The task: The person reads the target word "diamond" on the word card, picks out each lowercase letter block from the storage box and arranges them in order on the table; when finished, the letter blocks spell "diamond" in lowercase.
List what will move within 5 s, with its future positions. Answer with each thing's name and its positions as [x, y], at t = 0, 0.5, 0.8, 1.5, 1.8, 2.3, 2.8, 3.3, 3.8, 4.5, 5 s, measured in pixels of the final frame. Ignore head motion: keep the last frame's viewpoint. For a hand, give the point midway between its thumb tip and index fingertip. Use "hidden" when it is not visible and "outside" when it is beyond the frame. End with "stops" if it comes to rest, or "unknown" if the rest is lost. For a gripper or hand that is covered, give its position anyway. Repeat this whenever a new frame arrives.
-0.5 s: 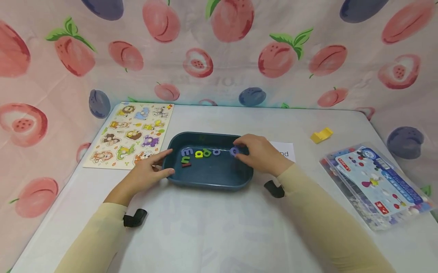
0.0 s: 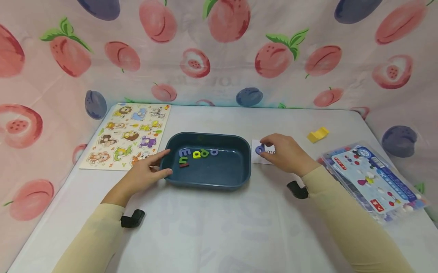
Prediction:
purple letter d block: [260, 149] [260, 158] [258, 162] stops
right hand: [262, 150] [262, 157] [259, 160] [258, 162] [258, 162] [262, 152] [251, 147] [223, 142] [205, 141] [189, 152] [187, 155]

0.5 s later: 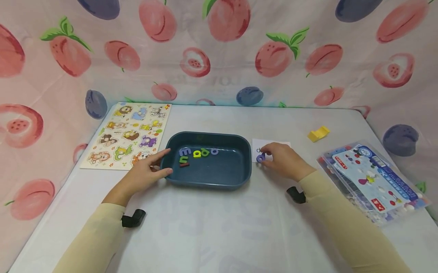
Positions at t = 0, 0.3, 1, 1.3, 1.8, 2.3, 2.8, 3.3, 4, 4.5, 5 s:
right hand: [262, 157] [260, 159] [258, 161] [258, 161] [263, 151] [252, 147] [223, 141] [205, 140] [190, 151] [187, 155] [186, 164]

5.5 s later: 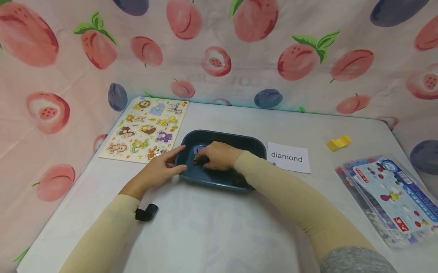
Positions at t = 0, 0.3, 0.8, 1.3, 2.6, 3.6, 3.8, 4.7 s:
dark red letter i block: [198, 162] [201, 161] [209, 160] [215, 160] [213, 159] [246, 141] [259, 141] [281, 161]
right hand: [200, 165] [200, 166] [210, 163] [215, 163] [213, 161] [245, 143] [259, 142] [282, 162]

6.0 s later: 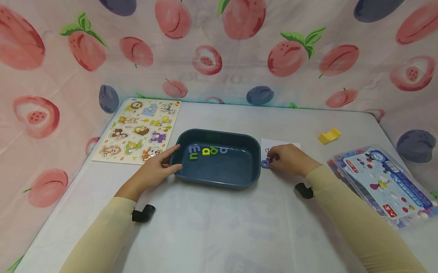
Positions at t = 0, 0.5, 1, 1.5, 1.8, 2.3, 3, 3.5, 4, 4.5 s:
right hand: [270, 161] [272, 160] [272, 162] [271, 163] [270, 163] [270, 163] [268, 143] [233, 146] [217, 154] [210, 159]

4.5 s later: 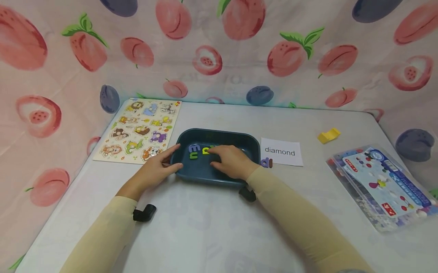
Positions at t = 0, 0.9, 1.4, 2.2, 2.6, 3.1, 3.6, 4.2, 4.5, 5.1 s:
yellow letter a block: [206, 150] [206, 150] [207, 156] [211, 161] [210, 162] [210, 162] [210, 162] [213, 161] [219, 159] [239, 149]
right hand: [210, 158] [207, 159] [208, 162] [209, 162] [208, 163] [209, 161] [210, 161] [213, 160] [219, 158] [240, 149]

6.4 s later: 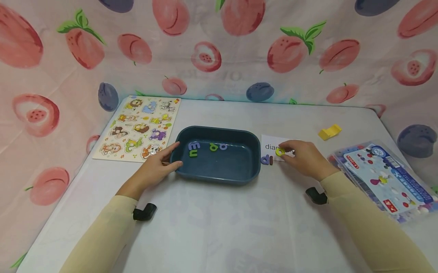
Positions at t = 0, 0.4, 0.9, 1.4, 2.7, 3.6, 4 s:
yellow letter a block: [280, 152] [279, 155] [277, 158] stops
right hand: [281, 152] [281, 155] stops

